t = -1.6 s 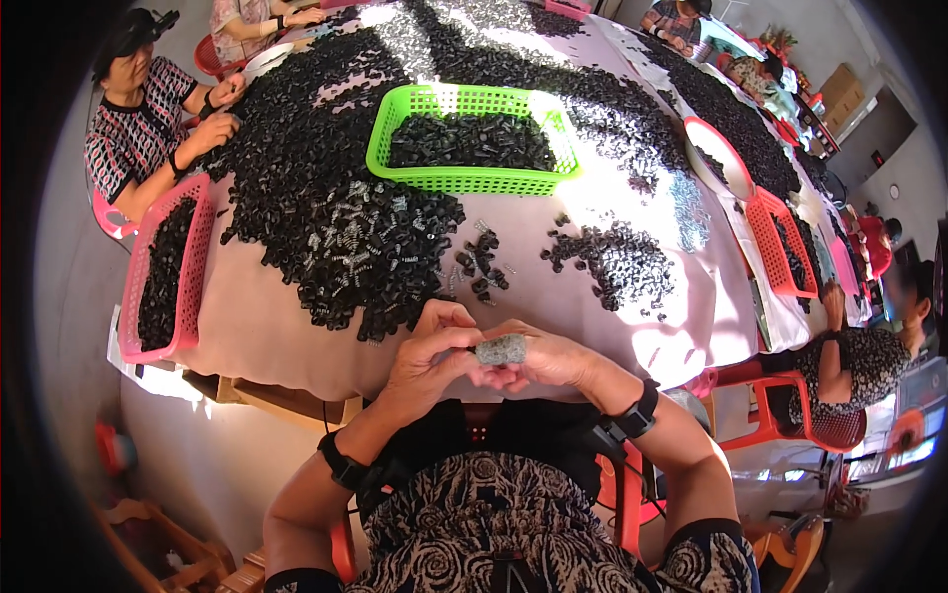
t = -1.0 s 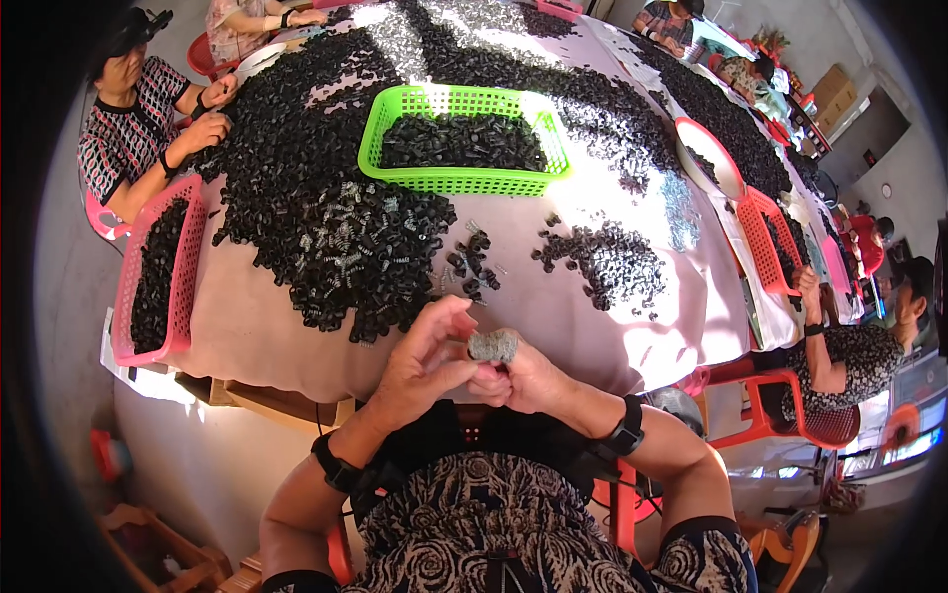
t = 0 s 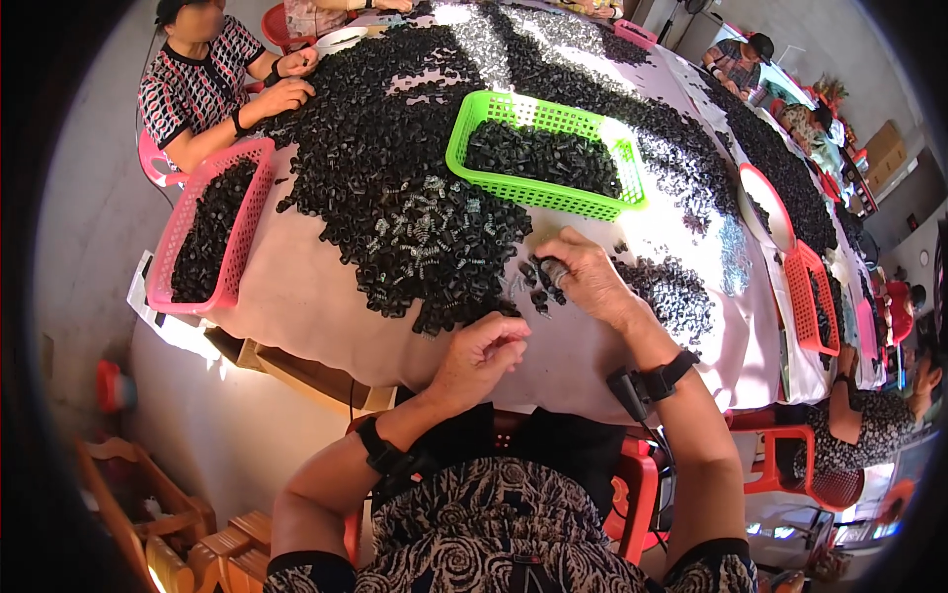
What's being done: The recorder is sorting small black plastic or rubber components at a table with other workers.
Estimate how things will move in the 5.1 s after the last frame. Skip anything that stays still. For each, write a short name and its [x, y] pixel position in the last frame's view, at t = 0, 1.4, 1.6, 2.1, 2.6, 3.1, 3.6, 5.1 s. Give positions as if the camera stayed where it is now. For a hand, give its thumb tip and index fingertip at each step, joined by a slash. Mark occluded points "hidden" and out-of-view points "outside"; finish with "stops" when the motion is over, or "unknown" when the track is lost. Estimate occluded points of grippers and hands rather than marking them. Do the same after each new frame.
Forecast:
small black plastic clip: hidden [564, 272] [559, 271] [519, 324] [523, 330] [523, 329] [525, 328] [518, 324]
left hand: [520, 346]/[528, 333] [524, 348]/[530, 337] [522, 347]/[528, 332] [520, 334]/[521, 308] [517, 335]/[528, 327] [520, 335]/[527, 327] stops
right hand: [562, 265]/[546, 253] [575, 277]/[568, 262] [572, 284]/[568, 268] [536, 335]/[529, 318] [601, 291]/[593, 273] [583, 304]/[563, 279] [582, 297]/[570, 285] [588, 307]/[580, 286]

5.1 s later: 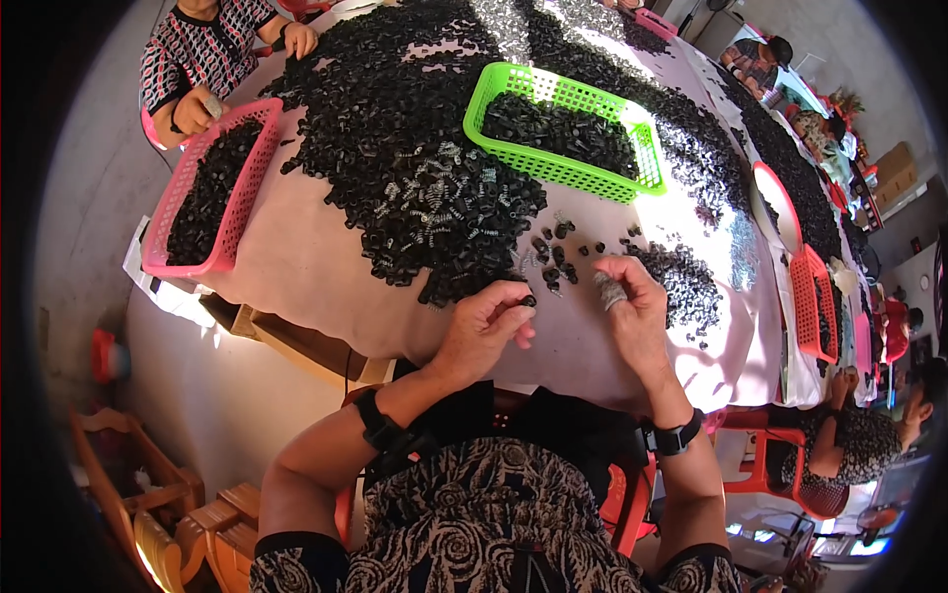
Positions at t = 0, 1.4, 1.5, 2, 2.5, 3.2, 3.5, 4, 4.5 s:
right hand: [600, 289]/[595, 267] [603, 285]/[594, 268] [606, 283]/[596, 268] [599, 285]/[590, 265] [601, 284]/[590, 265] [603, 286]/[595, 263] [616, 272]/[610, 260] [625, 265]/[625, 255] [609, 273]/[610, 258]

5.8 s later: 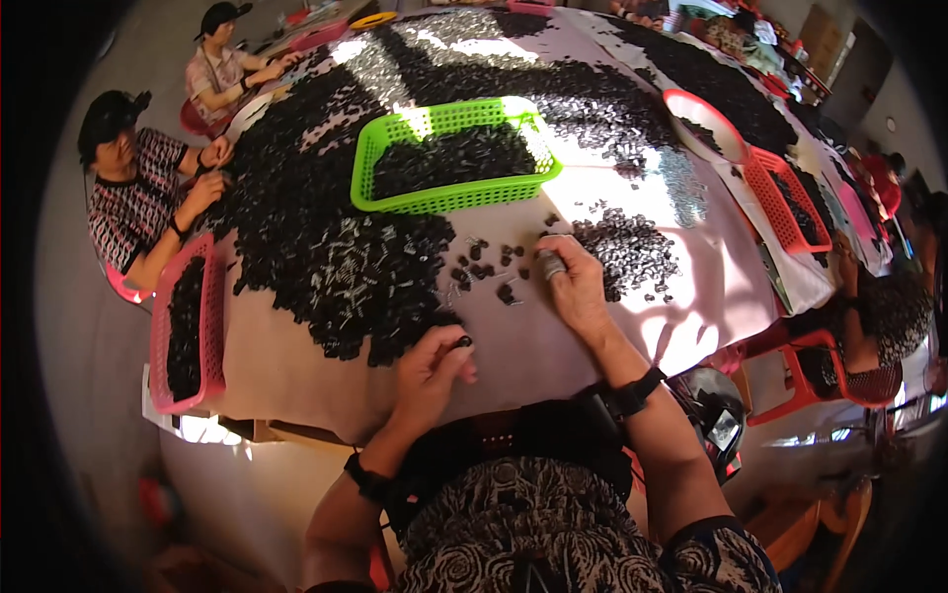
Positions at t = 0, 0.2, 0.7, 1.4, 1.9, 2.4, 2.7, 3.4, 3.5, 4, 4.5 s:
right hand: [554, 263]/[544, 248] [547, 261]/[537, 244] [533, 279]/[518, 263] [538, 282]/[523, 266] [558, 264]/[541, 247] [543, 277]/[530, 264] [541, 283]/[536, 277] [507, 328]/[481, 315] [502, 333]/[475, 317] stops

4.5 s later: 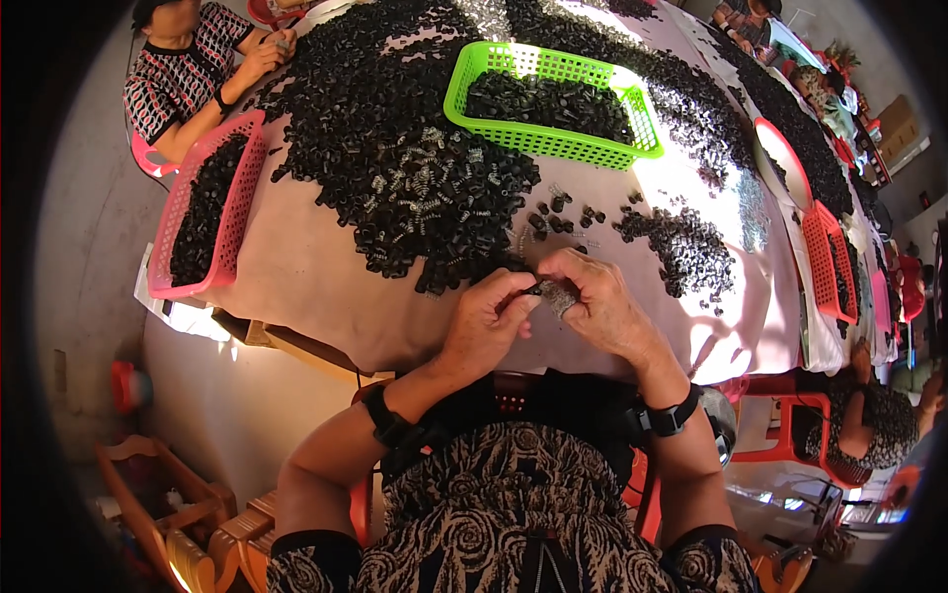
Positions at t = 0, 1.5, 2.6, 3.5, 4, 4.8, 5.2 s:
left hand: [533, 301]/[538, 288] [537, 308]/[548, 293] [496, 309]/[508, 289] [505, 304]/[506, 296] [518, 337]/[517, 319] [535, 359]/[551, 307] [526, 357]/[536, 271]
right hand: [568, 298]/[553, 276] [560, 313]/[564, 304] [537, 335]/[541, 323] [539, 335]/[536, 342] [529, 346]/[538, 364] [522, 326]/[534, 340] [517, 318]/[529, 338]

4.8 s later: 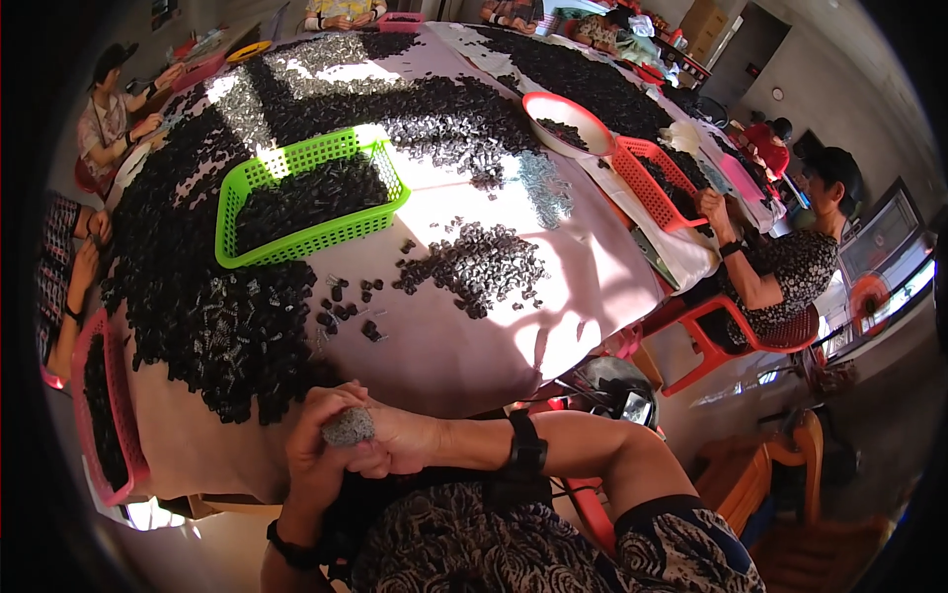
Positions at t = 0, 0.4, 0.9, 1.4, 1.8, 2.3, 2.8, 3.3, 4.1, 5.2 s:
small black plastic clip: [370, 329] [370, 329] [370, 329] [370, 329] [362, 335] [330, 391] stops
left hand: [364, 444]/[347, 398] [352, 447]/[321, 375] [347, 399]/[343, 383] [325, 387]/[329, 378] [326, 384]/[331, 375] [343, 395]/[337, 372] [345, 395]/[337, 379] [345, 391]/[348, 378] stops
right hand: [332, 425]/[354, 430] [332, 417]/[354, 427] [345, 180]/[380, 221] [395, 303]/[378, 300] [391, 325]/[376, 316] [357, 380]/[337, 373] [366, 371]/[339, 368] [412, 308]/[384, 300] [355, 366]/[335, 359] [373, 380]/[343, 367]

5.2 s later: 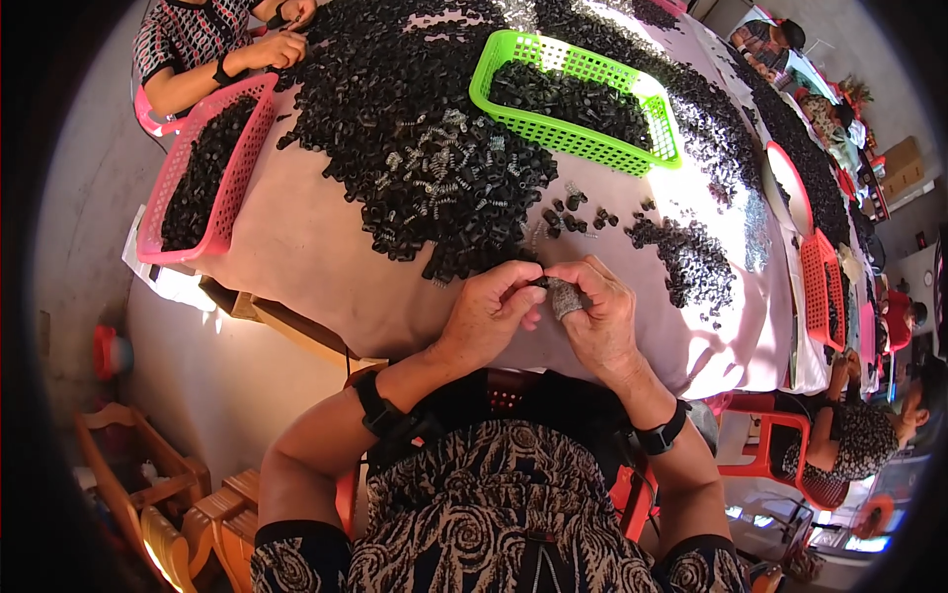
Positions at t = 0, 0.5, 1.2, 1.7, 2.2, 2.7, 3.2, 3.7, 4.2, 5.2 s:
right hand: [571, 301]/[558, 273] [585, 293]/[575, 264] [609, 279]/[595, 253] [588, 268]/[577, 247] [588, 256]/[581, 245] [591, 244]/[579, 238] [587, 253]/[576, 245] [600, 250]/[589, 245] [619, 245]/[614, 226] [588, 281]/[573, 261]

